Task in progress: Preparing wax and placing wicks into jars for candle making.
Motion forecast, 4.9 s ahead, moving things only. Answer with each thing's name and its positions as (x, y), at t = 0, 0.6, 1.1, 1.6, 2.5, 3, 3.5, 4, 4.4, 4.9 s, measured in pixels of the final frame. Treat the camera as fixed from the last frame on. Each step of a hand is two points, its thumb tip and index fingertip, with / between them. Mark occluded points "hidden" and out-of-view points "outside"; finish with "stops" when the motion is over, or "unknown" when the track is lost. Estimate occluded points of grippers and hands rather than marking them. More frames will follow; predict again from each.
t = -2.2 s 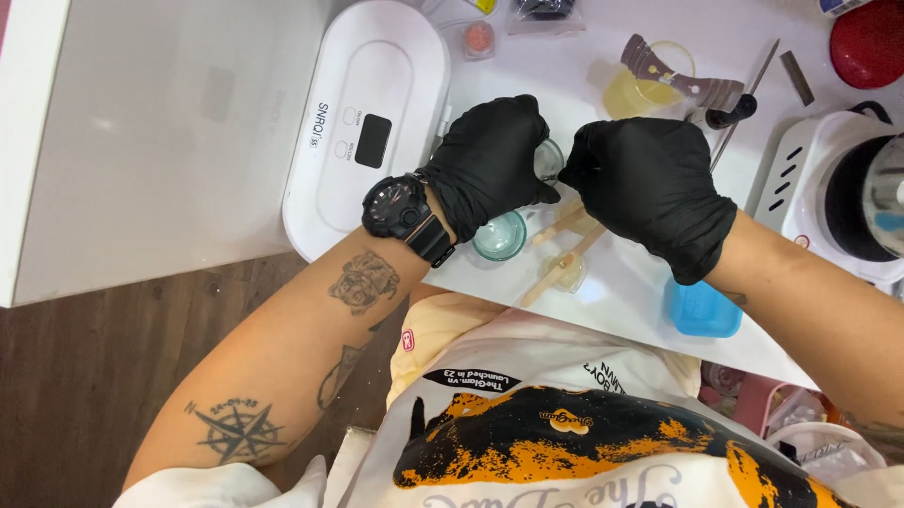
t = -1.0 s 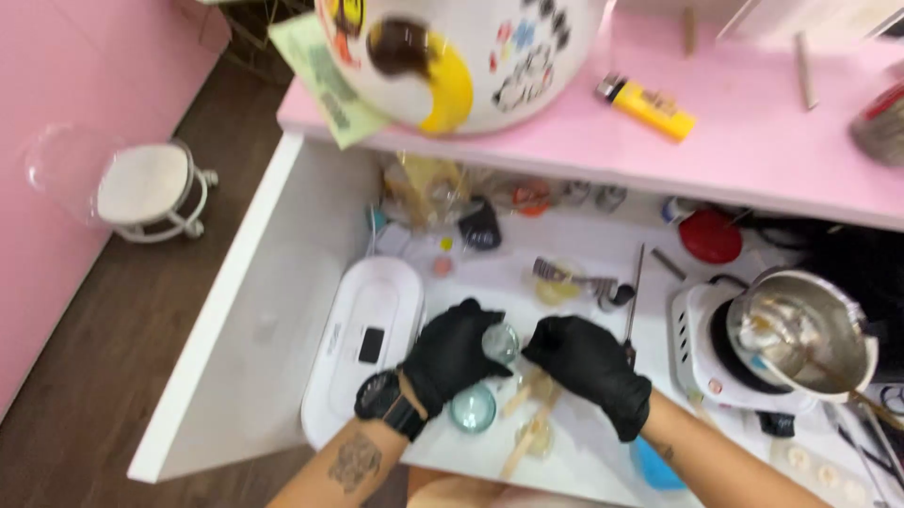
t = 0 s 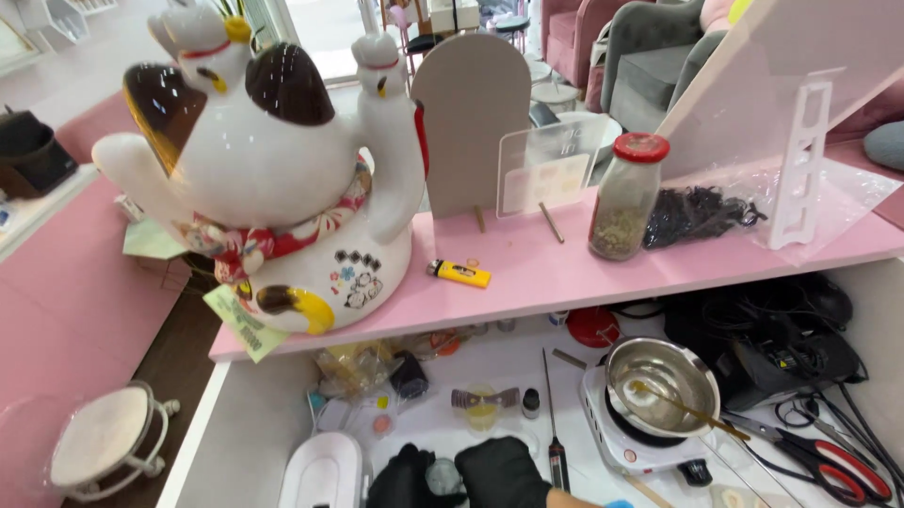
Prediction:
thin metal spatula: hidden (464, 471) (462, 477) (457, 475) (459, 485) stops
right hand: (458, 466)/(463, 461) (475, 465)/(484, 457) (474, 464)/(479, 461) (471, 456)/(474, 453) (472, 466)/(465, 457) (487, 477)/(485, 469) (487, 497)/(484, 486) (478, 495)/(480, 489) (473, 492)/(481, 490) (472, 484)/(478, 482)

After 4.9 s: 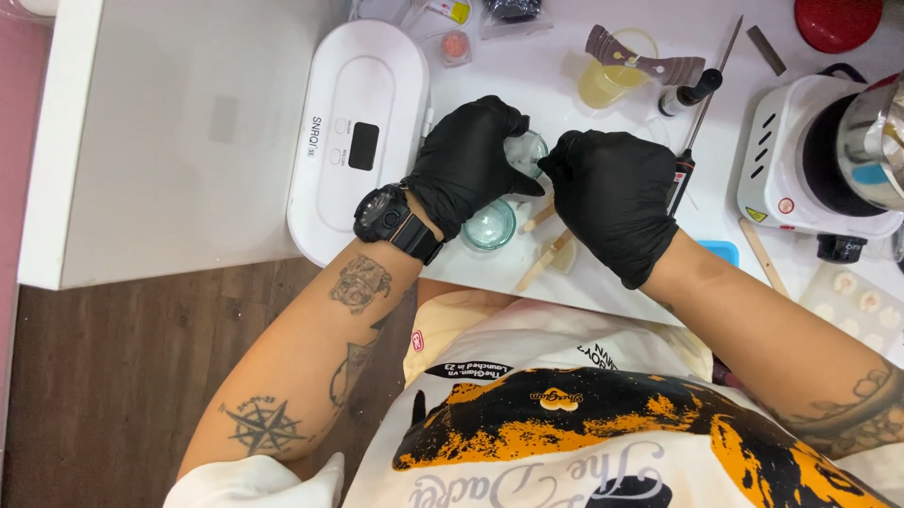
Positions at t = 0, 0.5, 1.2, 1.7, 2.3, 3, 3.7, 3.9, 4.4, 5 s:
left hand: (536, 197)/(517, 128) (533, 198)/(519, 129) (535, 200)/(515, 138) (536, 195)/(513, 142) (534, 196)/(509, 144) (535, 195)/(509, 141) (529, 179)/(507, 128) (518, 168)/(507, 134) stops
right hand: (553, 170)/(561, 170) (567, 170)/(581, 174) (555, 169)/(565, 170) (557, 178)/(553, 173) (556, 172)/(563, 171) (558, 173)/(555, 162) (567, 168)/(567, 162) (566, 172)/(567, 163) (558, 174)/(567, 164) (558, 173)/(564, 171)

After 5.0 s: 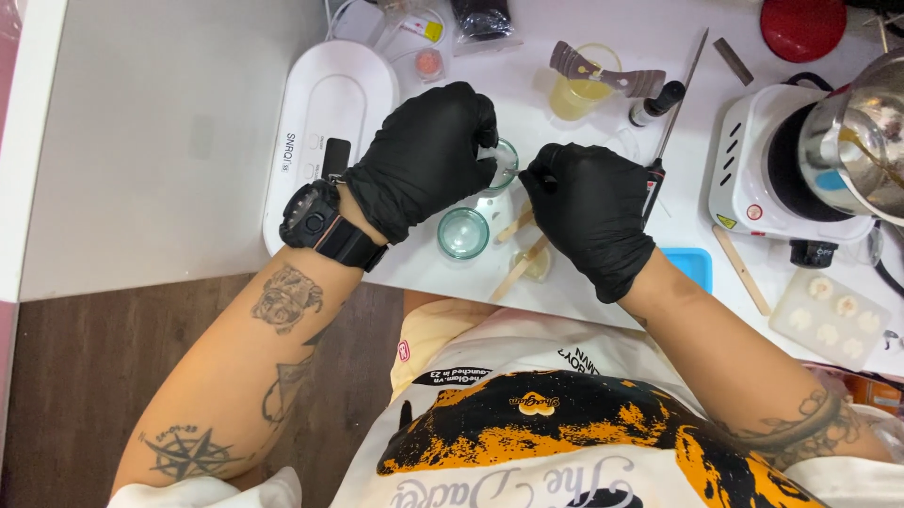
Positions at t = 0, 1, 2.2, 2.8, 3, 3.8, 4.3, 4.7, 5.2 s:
small clear glass jar: (497, 165) hidden (473, 159) (482, 164) (484, 165) (490, 155) stops
thin metal spatula: (514, 172) hidden (501, 157) (493, 171) (498, 164) (493, 154) stops
white wax chunk: (489, 154) outside hidden hidden hidden hidden hidden hidden hidden
left hand: (493, 169)/(483, 142) outside (467, 186)/(476, 121) (474, 191)/(464, 137) (474, 200)/(463, 154) (496, 181)/(484, 124) stops
right hand: (532, 178)/(538, 176) (577, 184)/(591, 148) (528, 147)/(541, 140) (524, 159)/(532, 150) (526, 150)/(534, 144) (502, 134)/(498, 129) (532, 163)/(528, 153) (535, 173)/(532, 159) (522, 161)/(535, 164)

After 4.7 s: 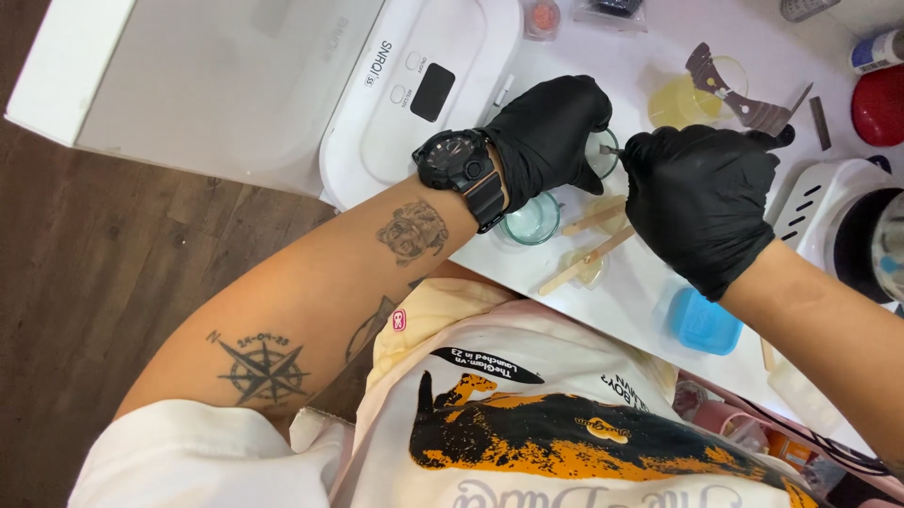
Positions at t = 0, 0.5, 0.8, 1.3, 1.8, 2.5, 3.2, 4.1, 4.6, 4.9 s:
right hand: (646, 186)/(648, 172) (633, 170)/(645, 177) (640, 181)/(631, 162) (659, 182)/(657, 170) (660, 165)/(658, 158) (637, 151)/(645, 146) (640, 156)/(630, 150) (617, 167)/(629, 160) (612, 160)/(622, 164) (624, 167)/(630, 165)

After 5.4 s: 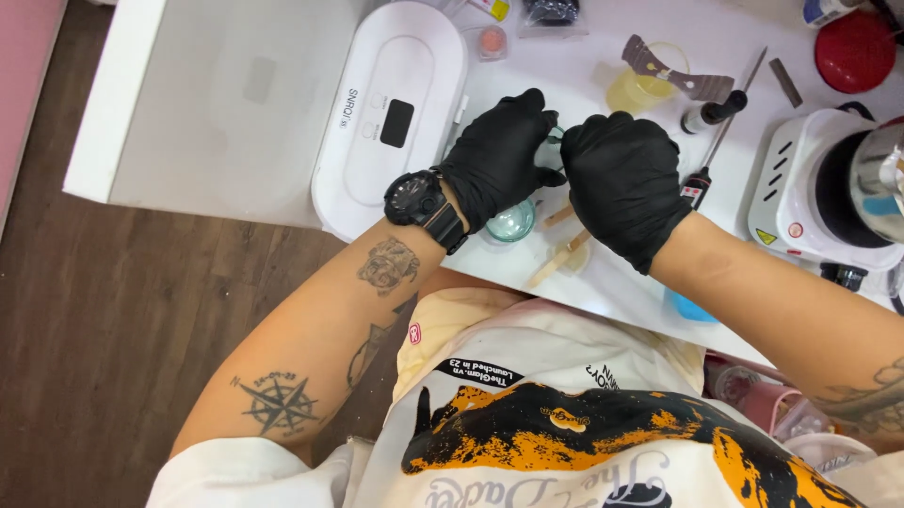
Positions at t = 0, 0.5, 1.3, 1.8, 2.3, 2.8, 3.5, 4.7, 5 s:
small clear glass jar: (549, 150) (549, 149) (546, 148) (548, 145) (547, 145) hidden hidden (551, 171) (555, 168)
thin metal spatula: (555, 138) (556, 139) (578, 139) (570, 141) (566, 146) (874, 183) outside (572, 164) (567, 172)
white wax chunk: (548, 157) (548, 157) (544, 152) (543, 149) (541, 144) (882, 137) outside hidden hidden
left hand: (557, 183)/(551, 127) (564, 180)/(544, 123) (554, 185)/(550, 124) (551, 179)/(554, 109) (554, 176)/(553, 105) (885, 176)/outside outside (543, 199)/(546, 148) (549, 192)/(540, 153)
right hand: (592, 174)/(591, 159) (589, 168)/(582, 153) (603, 150)/(608, 146) (604, 144)/(612, 140) (584, 155)/(596, 145) (895, 209)/outside outside (608, 160)/(613, 160) (608, 170)/(606, 167)

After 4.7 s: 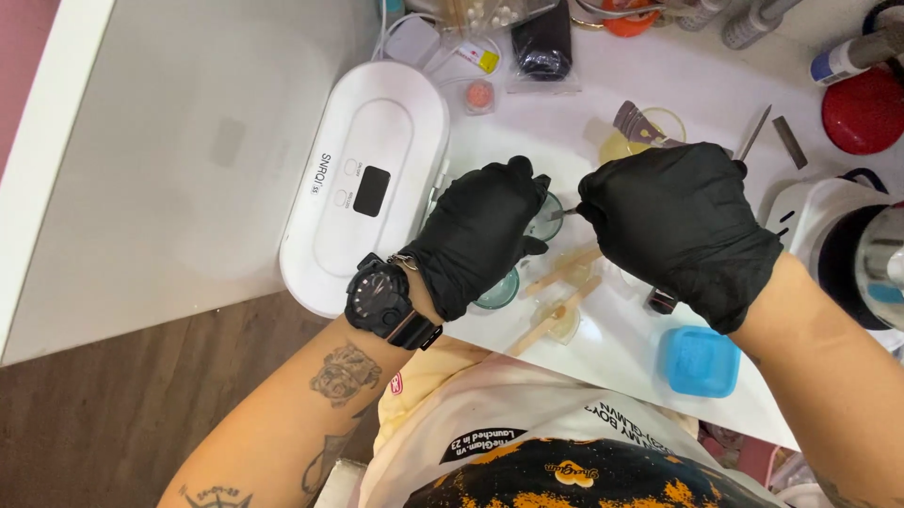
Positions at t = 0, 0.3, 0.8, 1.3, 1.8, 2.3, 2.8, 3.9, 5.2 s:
small clear glass jar: (544, 216) (549, 212) (549, 213) (553, 209) (553, 210) (557, 215) (558, 211) (560, 207) (569, 204)
left hand: (535, 244)/(539, 191) (542, 236)/(533, 195) (543, 217)/(534, 198) (552, 227)/(542, 205) (552, 242)/(547, 191) (555, 198)/(553, 199) (558, 197)/(556, 201) (560, 242)/(557, 194) (587, 236)/(559, 184)
right hand: (604, 210)/(609, 210) (603, 221)/(602, 216) (592, 241)/(596, 233) (581, 234)/(587, 230) (591, 213)/(604, 213) (613, 226)/(610, 218) (588, 223)/(602, 216) (574, 221)/(591, 223) (594, 225)/(607, 229)

